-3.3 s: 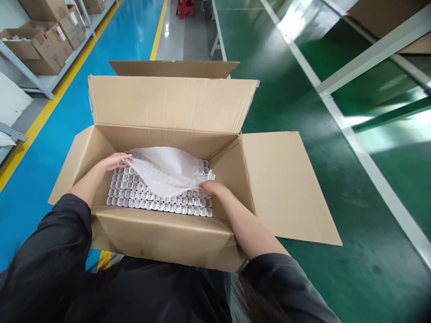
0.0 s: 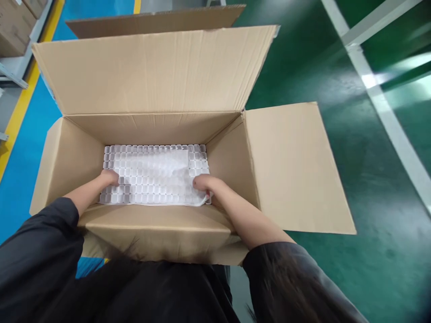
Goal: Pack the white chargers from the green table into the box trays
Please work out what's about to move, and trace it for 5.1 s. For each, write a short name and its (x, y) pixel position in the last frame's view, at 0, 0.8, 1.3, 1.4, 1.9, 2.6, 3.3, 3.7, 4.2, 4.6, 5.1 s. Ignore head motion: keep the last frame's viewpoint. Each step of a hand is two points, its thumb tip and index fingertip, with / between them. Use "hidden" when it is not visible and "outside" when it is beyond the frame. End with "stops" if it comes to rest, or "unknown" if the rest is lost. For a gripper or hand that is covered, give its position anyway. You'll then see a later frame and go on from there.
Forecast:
white translucent foam sheet: (156, 177) (153, 175) (156, 176) (156, 176) (154, 175) (153, 175) (152, 172) (151, 172) (150, 168) stops
left hand: (125, 177)/(122, 173) (124, 183)/(120, 167) (127, 171)/(123, 161) (130, 173)/(127, 160) (129, 180)/(124, 162) (129, 180)/(127, 161) (143, 193)/(153, 179) (141, 193)/(152, 179) (187, 176)/(193, 168) (188, 177)/(194, 167) unknown
right hand: (192, 187)/(195, 185) (190, 177)/(192, 169) (187, 171)/(188, 162) (187, 168)/(185, 158) (193, 174)/(190, 159) (188, 173)/(184, 161) (201, 202)/(199, 192) (198, 189)/(198, 184) (196, 190)/(195, 185) (196, 192)/(195, 191) (211, 203)/(195, 200)

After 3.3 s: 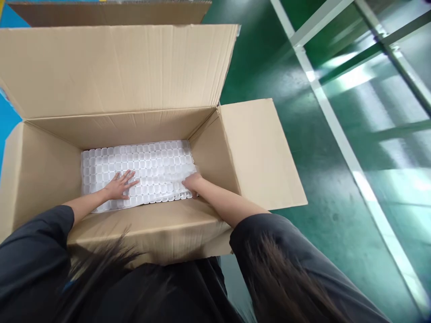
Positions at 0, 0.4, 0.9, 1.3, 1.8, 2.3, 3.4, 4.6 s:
left hand: (130, 196)/(139, 181) (128, 197)/(138, 181) (173, 174)/(178, 165) (173, 174)/(179, 164) unknown
right hand: (189, 197)/(186, 187) (184, 185)/(184, 179) (183, 186)/(181, 181) (183, 188)/(182, 187) (198, 197)/(183, 196) (178, 198)/(178, 194) (171, 193)/(170, 197) unknown

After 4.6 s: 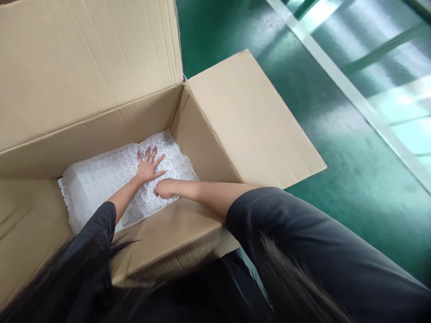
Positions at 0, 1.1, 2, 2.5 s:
left hand: (165, 171)/(164, 154) (118, 180)/(112, 165) (143, 215)/(149, 195) (107, 189)/(97, 174)

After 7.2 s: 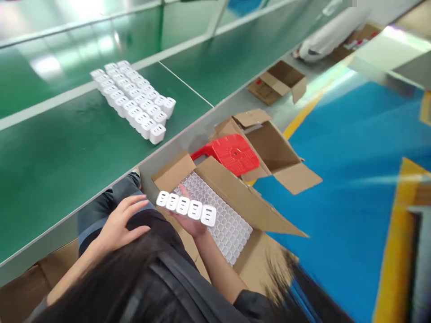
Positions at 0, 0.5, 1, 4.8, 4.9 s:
row of five white chargers: (186, 207) (22, 175) outside outside outside
row of six white chargers: hidden hidden hidden (195, 183) (140, 161)
left hand: (145, 225)/(147, 203) (0, 198)/outside outside unknown
right hand: (188, 200)/(177, 187) outside outside (208, 175)/(186, 147) (143, 152)/(124, 130)

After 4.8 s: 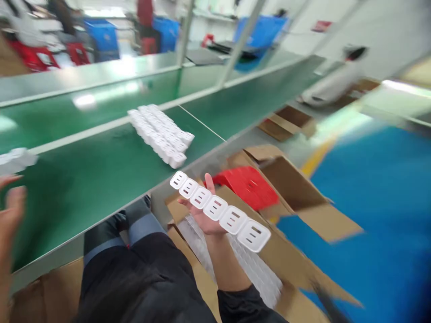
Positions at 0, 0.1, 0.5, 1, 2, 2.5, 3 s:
row of six white chargers: (215, 208) (169, 181) (35, 176) (24, 179) (17, 175) (17, 177) (12, 179)
right hand: (229, 201)/(207, 174) (175, 174)/(157, 155) (22, 171)/(16, 174) (17, 174)/(12, 175) (32, 169)/(27, 166) (51, 162)/(54, 142) (35, 166)/(39, 150)

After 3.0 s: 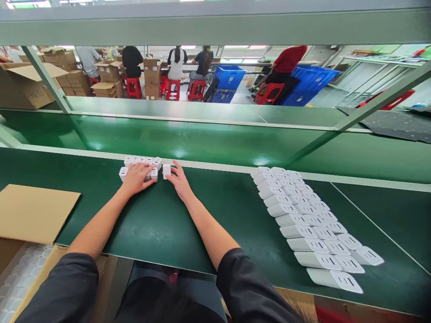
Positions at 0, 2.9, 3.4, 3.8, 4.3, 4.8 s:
row of six white chargers: hidden outside outside outside (179, 200) (158, 187)
right hand: (165, 174)/(170, 161) outside outside outside (186, 201)/(172, 179) (165, 187)/(152, 181)

